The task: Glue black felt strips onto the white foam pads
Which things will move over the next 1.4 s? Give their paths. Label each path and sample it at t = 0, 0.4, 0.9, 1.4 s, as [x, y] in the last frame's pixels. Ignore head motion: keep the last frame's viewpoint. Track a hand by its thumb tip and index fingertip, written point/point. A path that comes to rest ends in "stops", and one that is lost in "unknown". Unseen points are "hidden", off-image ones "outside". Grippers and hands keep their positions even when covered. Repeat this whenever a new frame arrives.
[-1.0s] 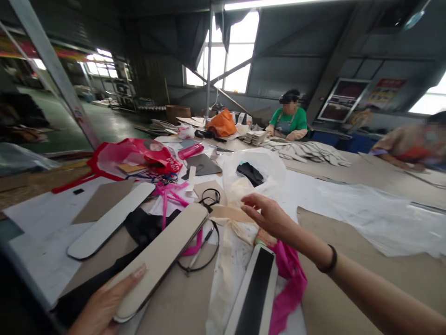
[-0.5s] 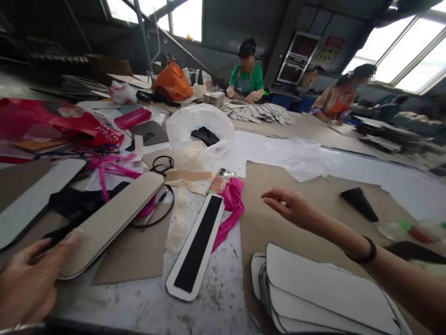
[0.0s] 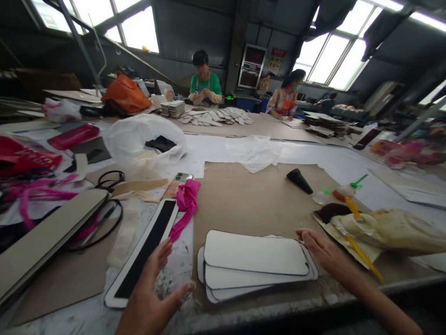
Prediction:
stack of white foam pads: [256, 265] [253, 269] [248, 265] [252, 256]
left hand: [182, 270]/[164, 239] [222, 265]/[206, 237] unknown
right hand: [299, 232]/[293, 232] [295, 251]/[290, 240] [292, 251]/[290, 240] [291, 243]/[290, 233]

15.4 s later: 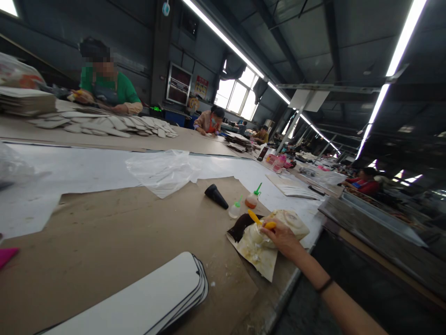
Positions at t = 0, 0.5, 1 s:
yellow-handled glue brush: [269, 226] [287, 222] [260, 248]
right hand: [264, 227]/[263, 226] [273, 221]/[276, 232] [259, 242]/[258, 248]

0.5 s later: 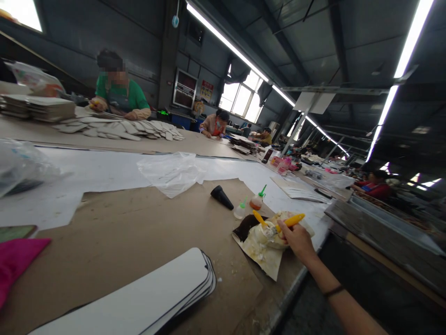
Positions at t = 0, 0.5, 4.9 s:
yellow-handled glue brush: [289, 222] [263, 245] [152, 313]
right hand: [276, 221]/[279, 232] [262, 240]/[260, 245] [128, 319]/[125, 321]

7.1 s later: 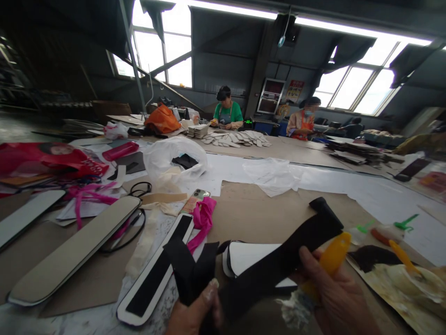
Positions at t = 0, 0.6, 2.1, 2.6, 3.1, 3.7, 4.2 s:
yellow-handled glue brush: [322, 270] [264, 239] [295, 237] [290, 241] [306, 234] [328, 231] [325, 247]
bunch of black felt strips: [192, 272] [213, 240] hidden hidden [215, 236] [203, 235] [200, 240]
black felt strip: [279, 262] [261, 262] [264, 263] [261, 267] [264, 259] [264, 255] [257, 262]
white foam pad: [254, 257] [254, 257] [254, 257] [254, 257] [267, 256] [266, 253] [260, 262]
left hand: [219, 280]/[216, 297] [229, 246]/[227, 268] unknown
right hand: [298, 252]/[303, 254] [259, 250]/[268, 258] [301, 242]/[306, 246] [297, 245]/[304, 246] [306, 240]/[310, 246] [305, 236]/[309, 243] [305, 254]/[317, 267]

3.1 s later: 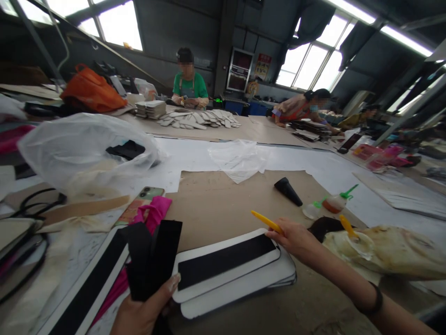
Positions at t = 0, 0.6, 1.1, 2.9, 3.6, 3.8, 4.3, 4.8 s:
yellow-handled glue brush: [270, 223] [290, 225] [287, 245] [305, 261] [261, 186] [288, 192] [261, 263] [266, 273]
bunch of black felt strips: [153, 259] [128, 267] [113, 283] [94, 300] [141, 256] [156, 258] [161, 261] [163, 260]
black felt strip: [226, 261] [224, 260] [215, 273] [226, 297] [214, 216] stops
white foam pad: [226, 262] [223, 265] [214, 280] [225, 303] [213, 216] stops
left hand: [179, 273]/[173, 287] [162, 272]/[162, 273] [158, 288]/[156, 281] [129, 299]/[140, 296] [167, 266]/[165, 277] [181, 274]/[176, 281] [184, 280]/[177, 287] [183, 280]/[178, 283]
right hand: [269, 231]/[274, 236] [266, 236]/[272, 239] [265, 258]/[279, 267] [277, 268]/[282, 285] [254, 192]/[261, 201] [274, 186]/[268, 201] [242, 254]/[237, 262] [236, 269]/[242, 264]

